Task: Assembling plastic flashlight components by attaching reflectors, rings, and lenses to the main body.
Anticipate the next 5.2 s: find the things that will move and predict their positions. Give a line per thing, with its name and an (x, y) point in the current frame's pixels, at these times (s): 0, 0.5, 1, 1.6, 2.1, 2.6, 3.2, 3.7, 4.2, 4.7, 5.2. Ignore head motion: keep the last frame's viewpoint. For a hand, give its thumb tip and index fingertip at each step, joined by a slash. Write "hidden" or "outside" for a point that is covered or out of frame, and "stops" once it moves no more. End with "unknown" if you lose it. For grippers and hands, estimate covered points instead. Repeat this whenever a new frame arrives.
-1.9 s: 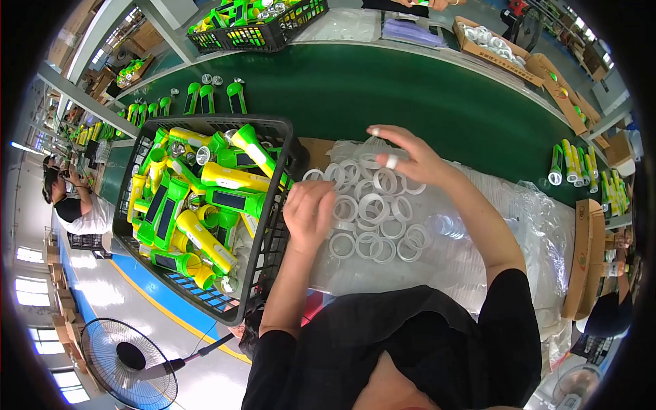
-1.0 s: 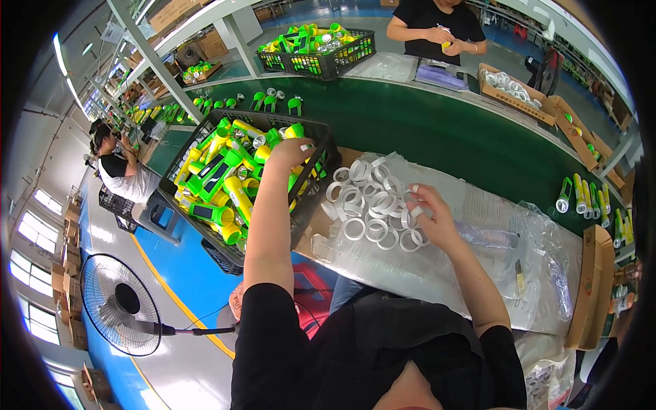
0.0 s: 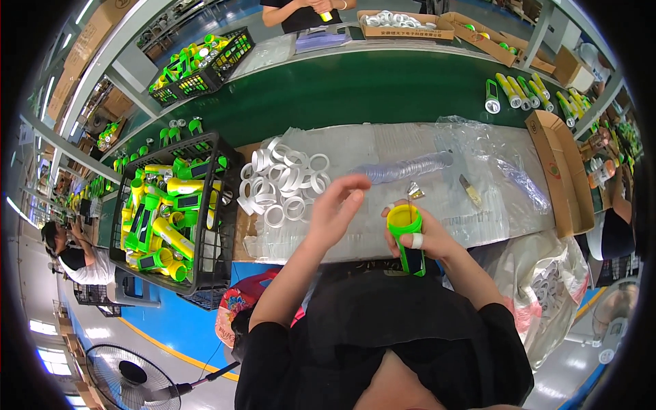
green and yellow flashlight: (408, 238) (374, 226) (412, 211) (407, 191) (385, 185) (370, 197) (371, 201) (373, 182) (369, 181) (377, 183) (395, 187)
white plastic ring: hidden hidden hidden hidden hidden hidden (321, 183) (327, 172) (333, 160) (361, 174) (387, 173)
clear plastic lens: hidden hidden hidden (326, 189) (343, 170) (364, 189) (371, 183) (376, 179) (366, 178) (366, 175) (388, 173)
left hand: (361, 192)/(363, 177) (359, 211)/(371, 199) (387, 189)/(381, 153) (342, 199)/(329, 168) (351, 181)/(345, 152) (355, 199)/(367, 178) (363, 196)/(376, 168) (343, 183)/(331, 146) (340, 180)/(327, 157) (367, 200)/(366, 174) (392, 195)/(387, 172)
right hand: (400, 239)/(383, 210) (357, 223)/(350, 207) (417, 196)/(402, 183) (407, 186)/(394, 171) (374, 191)/(371, 170) (358, 203)/(350, 184) (369, 200)/(359, 174) (369, 189)/(364, 170) (358, 188)/(353, 169) (371, 180)/(365, 146) (402, 189)/(390, 169)

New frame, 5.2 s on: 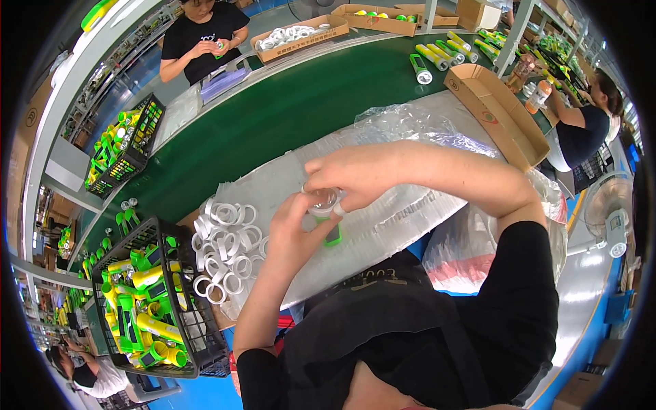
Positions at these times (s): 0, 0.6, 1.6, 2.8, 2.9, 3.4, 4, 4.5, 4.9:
green and yellow flashlight: (328, 219) (329, 223) (321, 252) (369, 169) (371, 166) (348, 81) (365, 51) stops
green and yellow flashlight: (155, 290) (155, 290) (155, 290) hidden hidden hidden (122, 282) (281, 253) (316, 267)
white plastic ring: (322, 199) (335, 193) (307, 232) (389, 187) (404, 190) hidden hidden hidden hidden
clear plastic lens: (322, 199) (335, 193) (308, 231) hidden hidden hidden hidden hidden hidden
left hand: (335, 217)/(321, 199) (344, 211)/(332, 194) (319, 233)/(313, 210) (392, 201)/(393, 170) (405, 204)/(414, 177) (159, 250)/(149, 235) (143, 272)/(114, 256) (263, 239)/(230, 202) (286, 246)/(298, 237)
right hand: (341, 209)/(323, 195) (336, 214)/(341, 180) (342, 278)/(326, 271) (393, 173)/(381, 163) (387, 167)/(370, 155) (347, 84)/(347, 69) (261, 196)/(249, 192) (289, 267)/(269, 238) (308, 277)/(300, 253)

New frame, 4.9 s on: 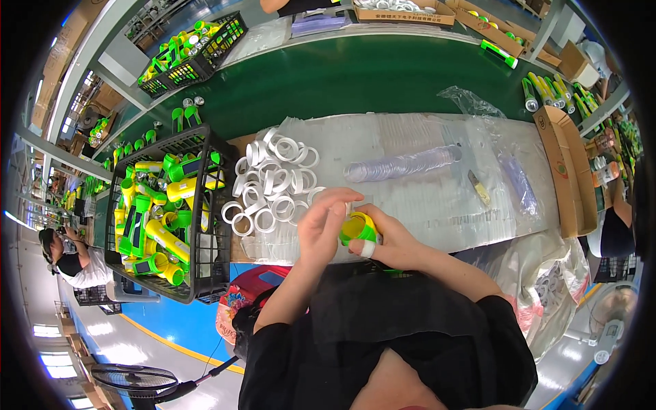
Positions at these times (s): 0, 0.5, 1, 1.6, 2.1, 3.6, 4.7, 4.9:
green and yellow flashlight: (367, 238) (382, 225) (392, 220) (373, 243) (362, 195) (380, 202) (387, 204) (385, 205)
white plastic ring: (319, 198) (319, 198) (319, 198) (319, 198) (320, 202) (385, 178) (398, 170) (395, 172)
clear plastic lens: hidden (349, 174) (357, 171) (357, 221) (364, 183) (385, 176) (398, 169) (395, 170)
left hand: (341, 204)/(356, 200) (358, 182)/(347, 154) (356, 193)/(357, 163) (358, 228)/(367, 211) (324, 217)/(338, 187) (391, 202)/(380, 177) (403, 191)/(397, 170) (402, 194)/(397, 172)
right hand: (350, 244)/(348, 216) (377, 203)/(367, 189) (381, 205)/(371, 192) (358, 233)/(346, 219) (362, 189)/(353, 169) (401, 189)/(391, 173) (396, 183)/(415, 155) (399, 187)/(410, 155)

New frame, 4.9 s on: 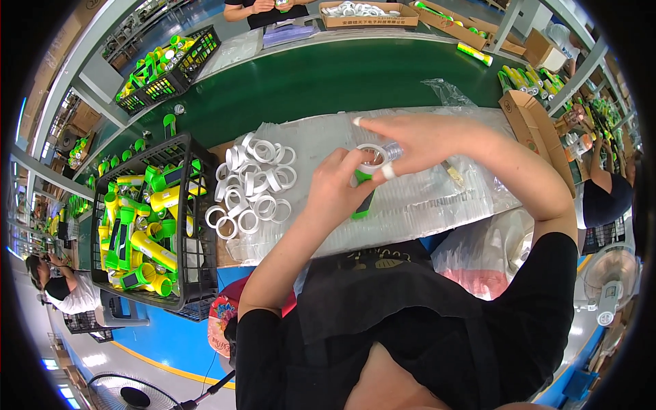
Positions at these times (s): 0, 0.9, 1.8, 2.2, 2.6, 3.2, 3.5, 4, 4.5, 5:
green and yellow flashlight: (364, 190) (388, 190) (384, 57) (419, 41) stops
green and yellow flashlight: (123, 239) (123, 239) (126, 237) (176, 159) (356, 197) (363, 230) (366, 212) (376, 208) stops
white plastic ring: (370, 159) (417, 165) (430, 85) (432, 51) stops
clear plastic lens: (370, 158) (427, 161) hidden hidden hidden hidden hidden hidden hidden hidden
left hand: (378, 180)/(372, 159) (388, 234)/(384, 148) (140, 224)/(125, 222) (191, 164)/(162, 155) (308, 160)/(317, 144) (355, 228)/(351, 190) (355, 187)/(352, 157) (336, 175)/(326, 154) (339, 183)/(329, 158) (344, 179)/(339, 153)
right hand: (375, 171)/(382, 143) (407, 181)/(397, 142) (375, 69)/(381, 57) (264, 173)/(253, 149) (342, 192)/(334, 166) (337, 217)/(326, 197) (354, 186)/(342, 178) (365, 178)/(353, 174) (371, 176)/(358, 172) (367, 181)/(356, 176)

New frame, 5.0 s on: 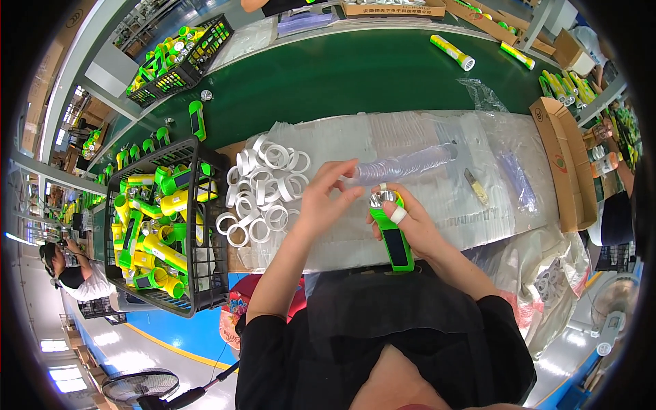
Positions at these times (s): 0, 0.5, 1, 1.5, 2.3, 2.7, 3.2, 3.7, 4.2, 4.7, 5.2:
green and yellow flashlight: (393, 232) (380, 245) (368, 192) (367, 193) (385, 201) (387, 200) (386, 201) (387, 202) (385, 203) (387, 206) (378, 203)
white plastic ring: hidden (297, 161) (301, 162) (342, 172) (392, 175) (389, 166) (394, 169) (395, 171) (395, 170) (394, 176) (398, 182)
clear plastic lens: (351, 176) (367, 216) (369, 173) (361, 174) (389, 170) (388, 160) (393, 163) (395, 164) (394, 164) (393, 166) (401, 170)
left hand: (361, 192)/(356, 163) (361, 220)/(375, 199) (316, 164)/(307, 160) (352, 196)/(344, 173) (398, 194)/(383, 169) (398, 184)/(382, 162) (399, 188)/(388, 166) (401, 188)/(388, 167) (401, 188)/(390, 166) (399, 188)/(387, 167) (388, 224)/(377, 152)
right hand: (384, 199)/(374, 189) (364, 221)/(353, 209) (361, 179)/(359, 157) (352, 184)/(349, 160) (402, 185)/(392, 159) (384, 178)/(403, 144) (384, 186)/(403, 151) (391, 196)/(403, 154) (398, 182)/(402, 147) (388, 189)/(395, 150) (394, 198)/(395, 163)

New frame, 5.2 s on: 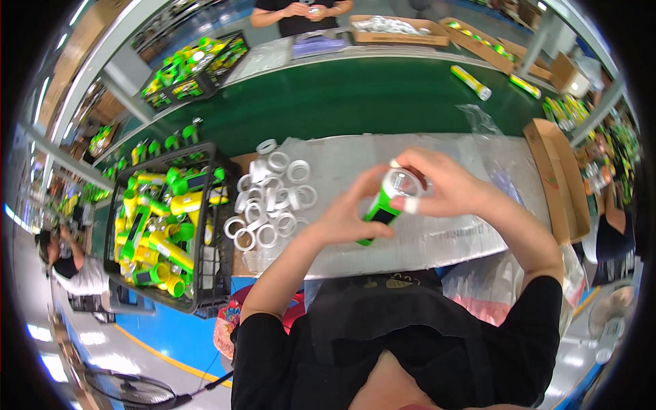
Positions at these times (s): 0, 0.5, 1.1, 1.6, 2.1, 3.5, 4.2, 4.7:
green and yellow flashlight: (385, 205) (346, 128) (472, 88) stops
green and yellow flashlight: (171, 251) (171, 251) (162, 232) (347, 217) (373, 256) (378, 245) (359, 201) (382, 200)
white plastic ring: (403, 184) (378, 109) (483, 101) stops
white plastic ring: hidden hidden hidden hidden hidden (306, 192) (302, 173) (362, 166)
clear plastic lens: hidden hidden hidden hidden hidden hidden (362, 192) (384, 184)
left hand: (391, 234)/(383, 168) (306, 161)/(293, 127) (172, 230)/(174, 227) (342, 249)/(340, 235) (340, 197)/(348, 200) (362, 221)/(376, 207) (305, 175)/(309, 154) (367, 188)/(355, 176)
right hand: (398, 205)/(400, 175) (386, 99)/(383, 93) (382, 99)/(374, 94) (338, 183)/(318, 183) (356, 247)/(345, 234) (362, 224)/(350, 209) (360, 217)/(343, 176) (374, 193)/(371, 172)

